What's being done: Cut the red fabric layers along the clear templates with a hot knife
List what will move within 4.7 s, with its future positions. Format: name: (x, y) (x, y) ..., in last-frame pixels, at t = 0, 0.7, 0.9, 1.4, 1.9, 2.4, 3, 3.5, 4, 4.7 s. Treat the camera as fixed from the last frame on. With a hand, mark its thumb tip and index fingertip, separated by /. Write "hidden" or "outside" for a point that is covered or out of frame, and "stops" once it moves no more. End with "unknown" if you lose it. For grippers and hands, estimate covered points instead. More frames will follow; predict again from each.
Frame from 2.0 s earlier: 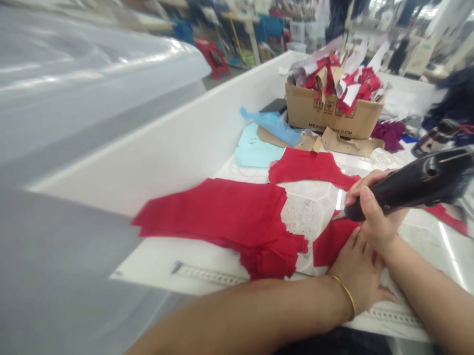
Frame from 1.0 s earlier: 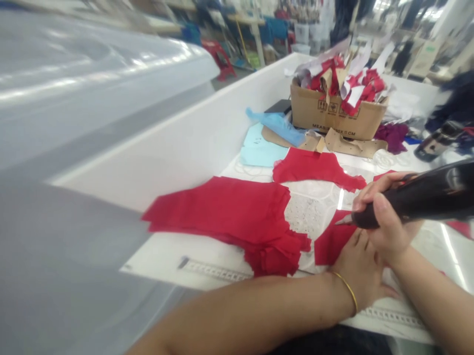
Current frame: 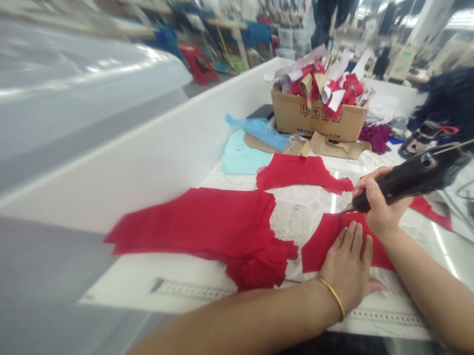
black hot knife: (411, 177) (433, 179) (443, 178) (445, 185) (422, 232) (401, 263) (416, 257) (435, 256) (450, 252) outside
red fabric panel: (347, 242) (347, 242) (347, 242) (352, 239) (353, 239) (352, 235) stops
left hand: (384, 288)/(367, 234) (382, 285)/(367, 235) (382, 285)/(368, 236) (370, 245)/(364, 225) (346, 220)/(345, 225) (356, 236)/(345, 240) (352, 235)/(348, 237) (365, 247)/(359, 241) (363, 246)/(358, 235) (364, 255)/(381, 253)
right hand: (366, 178)/(376, 176) (390, 175)/(398, 174) (404, 172)/(416, 169) (412, 175)/(425, 172) (395, 220)/(410, 201) (360, 256)/(373, 233) (390, 245)/(403, 227) (409, 246)/(422, 226) (419, 241)/(434, 227) (451, 239)/(469, 222)

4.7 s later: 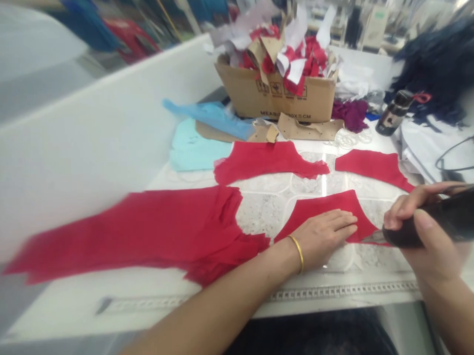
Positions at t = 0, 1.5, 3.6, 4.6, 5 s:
black hot knife: (441, 219) outside hidden hidden hidden
red fabric panel: (330, 219) (330, 219) (245, 169) (207, 208) (189, 214)
left hand: (341, 237)/(358, 232) (354, 253)/(360, 229) (130, 167)/(148, 166) (121, 235)/(146, 230) (74, 251)/(120, 236)
right hand: (410, 210)/(428, 190) (451, 212)/(472, 198) unknown

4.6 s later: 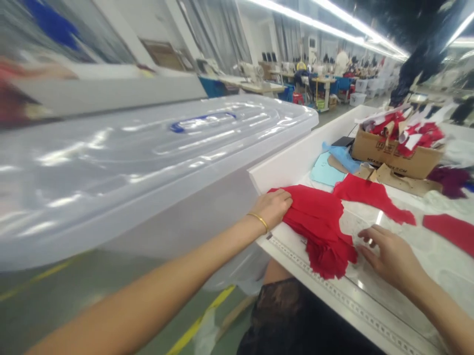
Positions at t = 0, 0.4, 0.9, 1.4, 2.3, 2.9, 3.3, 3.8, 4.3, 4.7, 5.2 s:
red fabric panel: hidden hidden hidden hidden outside outside outside (431, 284) (420, 278) stops
left hand: (286, 203)/(292, 206) (275, 202)/(285, 204) (270, 211)/(289, 206) (370, 221)/(372, 227) (417, 219)/(415, 224) (433, 222)/(431, 230) (463, 258)/(423, 250) (382, 248)/(399, 254) (373, 256)/(390, 262) (375, 256)/(394, 262) (389, 253)/(396, 258)
right hand: (361, 243)/(358, 241) (351, 232)/(349, 238) (394, 262)/(387, 263) (449, 269)/(445, 255) (466, 265)/(460, 257) (462, 266)/(453, 253) outside/(473, 283) (451, 283)/(441, 279) (453, 275)/(442, 265) (460, 268)/(457, 256) (454, 268)/(456, 257)

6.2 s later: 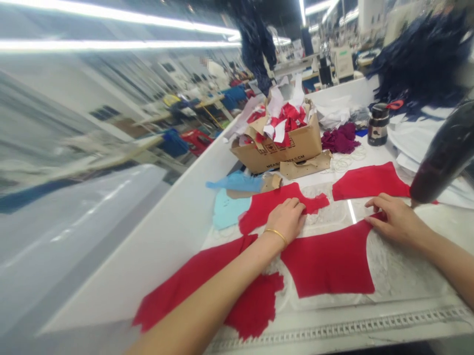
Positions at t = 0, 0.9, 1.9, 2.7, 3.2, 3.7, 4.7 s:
black hot knife: (444, 158) (444, 158) (444, 158) (444, 158) (444, 158) (444, 158) (423, 155)
sheer red mesh piece: hidden (282, 204) (280, 204) (307, 218) (348, 351) (334, 276) (327, 256)
left hand: (301, 214)/(302, 214) (316, 206)/(315, 211) (319, 207)/(320, 212) (323, 223)/(324, 227) outside (309, 252)/(302, 260) (397, 280)/(382, 231)
right hand: (368, 214)/(365, 209) (367, 216)/(363, 211) (366, 216)/(362, 213) (360, 224)/(364, 234) (410, 297)/(437, 304) (380, 225)/(397, 234) (385, 179)/(397, 168)

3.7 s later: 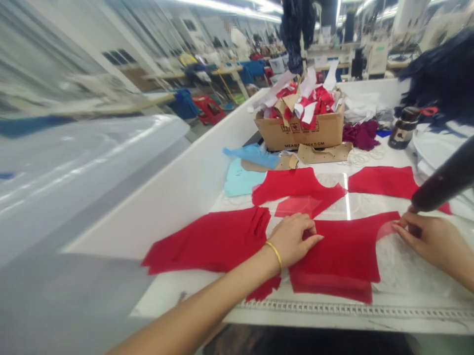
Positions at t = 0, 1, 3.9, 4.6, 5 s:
black hot knife: (447, 179) (473, 161) (370, 262) (325, 264) (341, 267)
sheer red mesh piece: (339, 261) (335, 243) stops
left hand: (318, 235)/(310, 240) (400, 276)/(391, 230) (294, 252)/(316, 245) (301, 254)/(314, 247) (296, 252)/(312, 245)
right hand: (393, 222)/(406, 234) (416, 178)/(430, 169) (333, 251)/(344, 238) (288, 255)/(285, 256) (305, 255)/(308, 250)

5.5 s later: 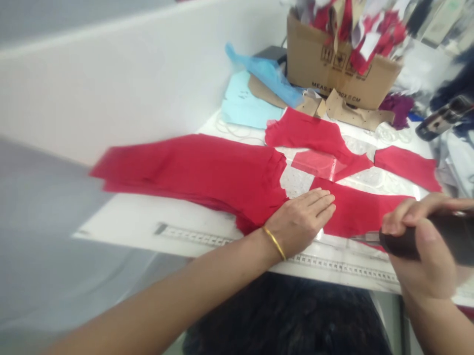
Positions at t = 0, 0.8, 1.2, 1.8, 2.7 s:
black hot knife: (441, 238) (467, 254) (465, 255) (431, 157) (448, 159)
red fabric panel: (350, 210) (350, 210) (349, 218) (351, 221) (346, 220)
sheer red mesh piece: (350, 212) (350, 212) (349, 220) (351, 223) (346, 222)
left hand: (318, 208)/(334, 207) (316, 211)/(334, 209) (329, 229)/(330, 235) (308, 207)/(314, 199) (315, 217)/(321, 218)
right hand: (413, 217)/(441, 213) (461, 230)/outside (466, 230)/outside (392, 148)/(420, 133) (398, 153)/(425, 139)

